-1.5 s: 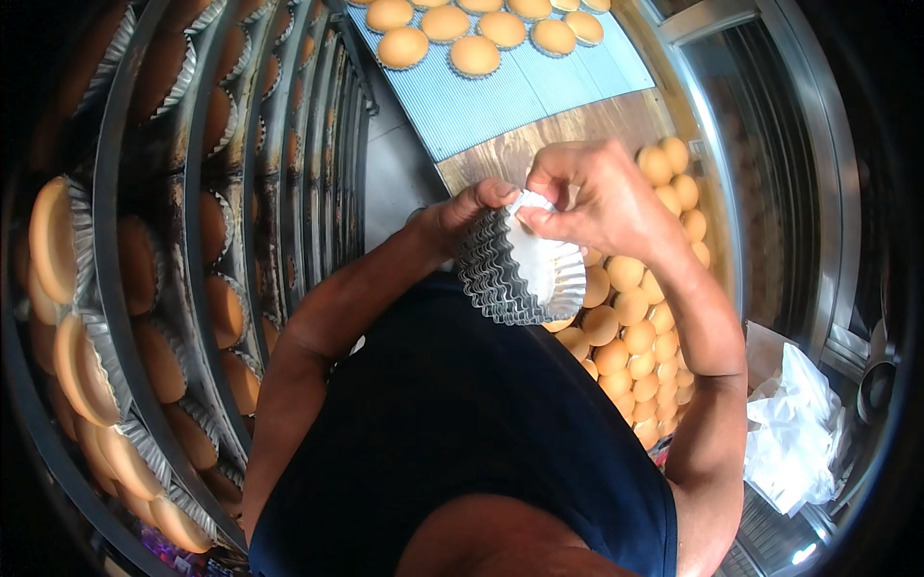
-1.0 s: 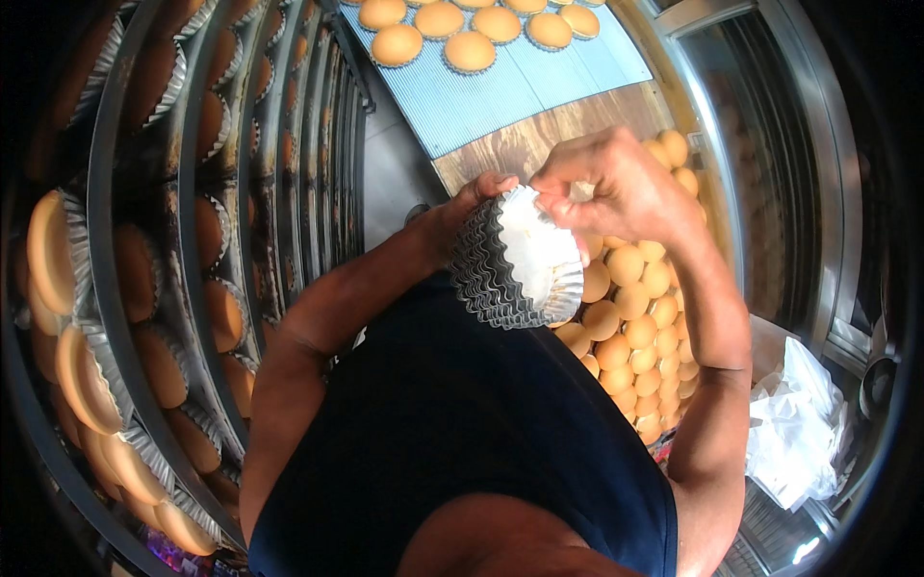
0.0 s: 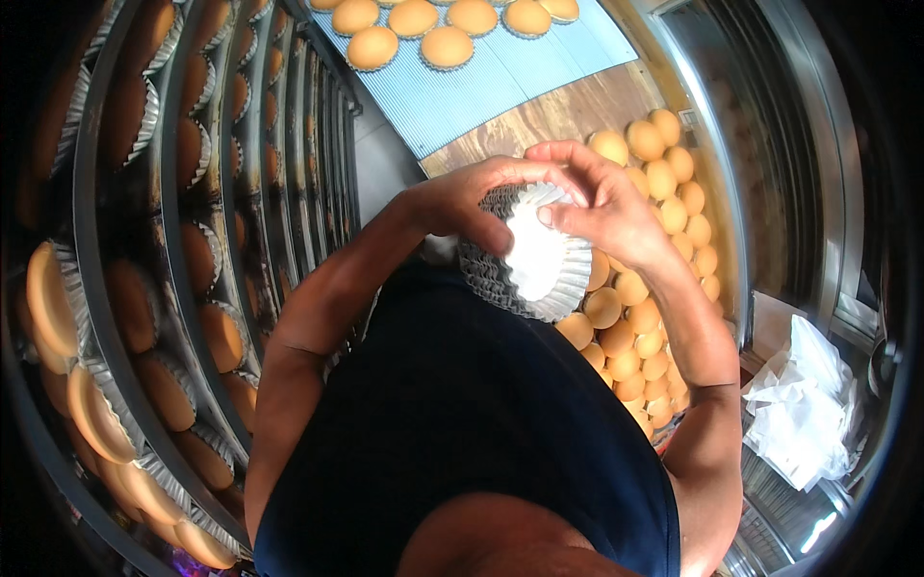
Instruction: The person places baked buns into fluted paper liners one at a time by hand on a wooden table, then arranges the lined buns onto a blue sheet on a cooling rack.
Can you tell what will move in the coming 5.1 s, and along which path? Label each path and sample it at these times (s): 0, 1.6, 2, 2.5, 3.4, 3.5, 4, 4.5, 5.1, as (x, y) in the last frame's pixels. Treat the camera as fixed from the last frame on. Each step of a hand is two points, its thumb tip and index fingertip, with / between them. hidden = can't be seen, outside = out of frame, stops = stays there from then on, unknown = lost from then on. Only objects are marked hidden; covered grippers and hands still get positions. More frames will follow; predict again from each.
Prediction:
left hand: (510, 255)/(573, 201) (538, 264)/(565, 146) (540, 267)/(570, 147) (541, 264)/(571, 146) (556, 280)/(591, 160) (557, 281)/(594, 162) (562, 272)/(600, 156) (565, 270)/(601, 142) (499, 247)/(478, 110)
right hand: (538, 217)/(527, 164) (564, 180)/(567, 155) (564, 176)/(567, 144) (572, 176)/(579, 133) (577, 193)/(578, 155) (574, 191)/(577, 154) (584, 187)/(588, 151) (569, 161)/(571, 116) (513, 142)/(512, 94)

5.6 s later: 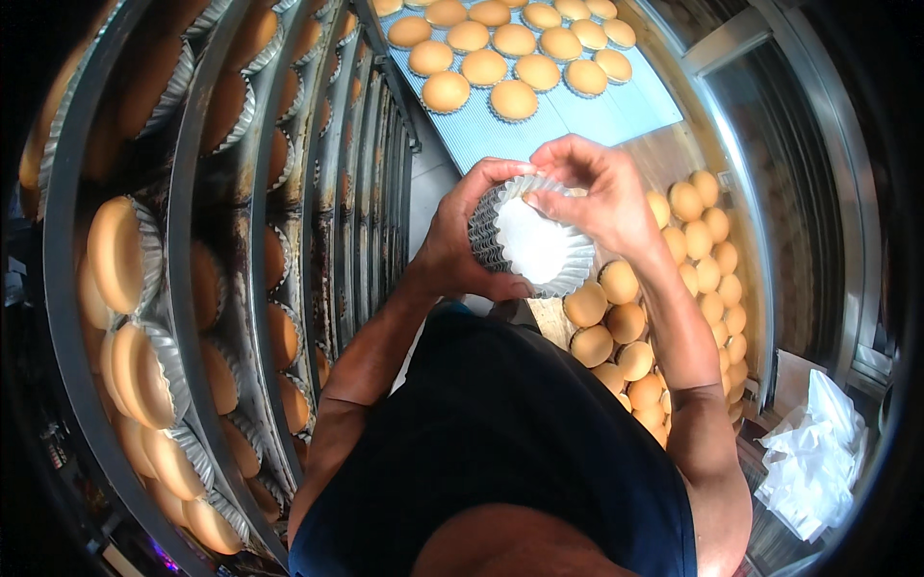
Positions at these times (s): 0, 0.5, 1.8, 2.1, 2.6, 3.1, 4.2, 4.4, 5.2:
left hand: (530, 294)/(528, 172) (522, 280)/(536, 173) (448, 264)/(476, 238) (496, 246)/(518, 250) (557, 259)/(568, 257) (539, 243)/(550, 241) (479, 241)/(492, 228) (491, 228)/(511, 226) (537, 266)/(548, 237)
right hand: (532, 200)/(534, 170) (551, 190)/(552, 158) (504, 141)/(496, 104) (514, 249)/(515, 204) (569, 276)/(572, 235) (638, 206)/(661, 191) (527, 106)/(528, 72) (528, 189)/(529, 158) (580, 261)/(591, 230)

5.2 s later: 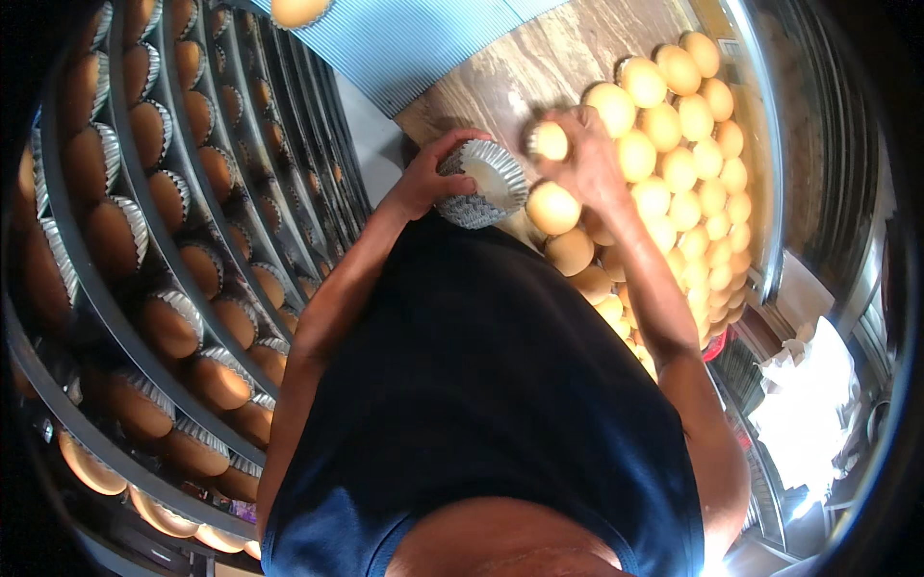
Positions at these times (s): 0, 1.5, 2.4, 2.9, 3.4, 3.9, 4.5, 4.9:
left hand: (477, 191)/(488, 140) (540, 265)/(608, 231) (560, 311)/(653, 320) (565, 307)/(653, 311) (531, 296)/(599, 288) (488, 292)/(518, 294) (511, 295)/(538, 315) (430, 273)/(284, 272)
right hand: (539, 162)/(548, 119) (565, 213)/(568, 180) (592, 275)/(602, 217) (589, 263)/(606, 206) (566, 228)/(566, 181) (490, 200)/(485, 147) (509, 194)/(504, 133) (503, 179)/(502, 130)

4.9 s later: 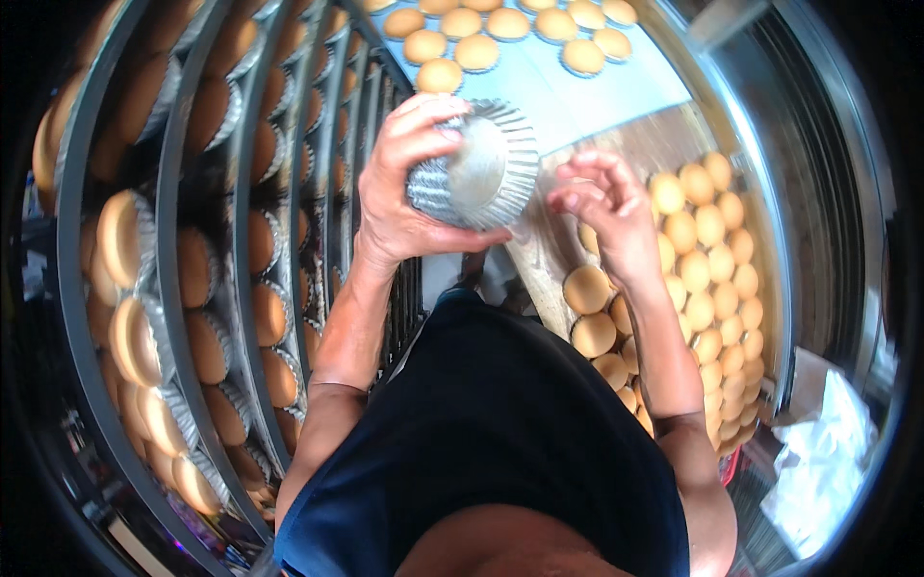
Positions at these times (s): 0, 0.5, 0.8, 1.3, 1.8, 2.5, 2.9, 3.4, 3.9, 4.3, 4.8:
left hand: (504, 232)/(462, 136) (454, 205)/(390, 110) (477, 215)/(459, 118) (507, 219)/(499, 128) (455, 191)/(426, 110) (433, 188)/(421, 128) (478, 192)/(457, 150) (496, 186)/(485, 143) (484, 211)/(503, 189) (513, 226)/(533, 210) (517, 289)/(532, 273)
right hand: (558, 200)/(561, 172) (479, 174)/(467, 169) (509, 156)/(496, 130) (527, 168)/(515, 124) (481, 235)/(477, 232) (475, 188)/(443, 160) (500, 162)/(498, 159) (500, 164)/(500, 157) (568, 99)/(568, 68) (591, 84)/(585, 81) (532, 295)/(533, 259)

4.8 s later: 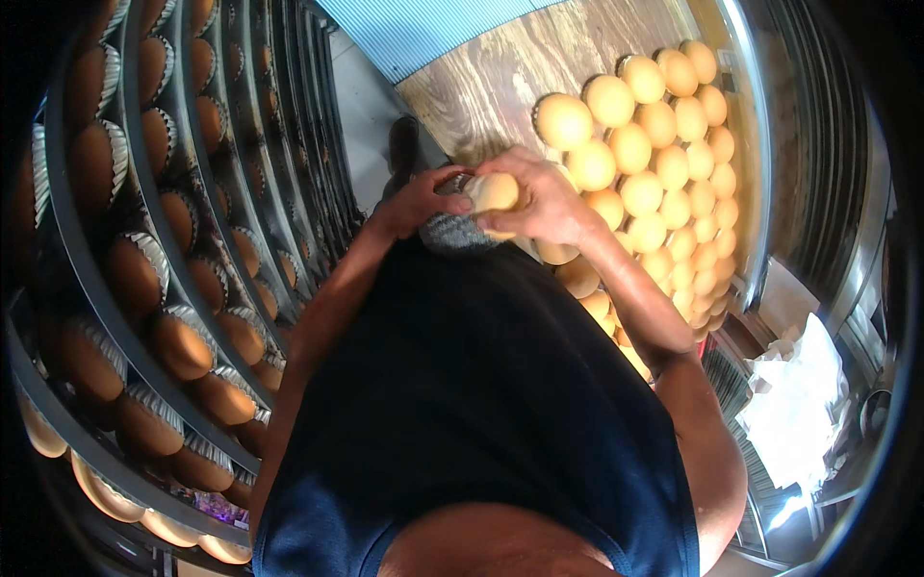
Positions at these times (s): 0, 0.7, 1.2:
left hand: (464, 207)/(479, 178) (313, 157)/(353, 113) (297, 150)/(345, 102)
right hand: (485, 218)/(480, 170) (451, 154)/(452, 121) (427, 84)/(419, 63)

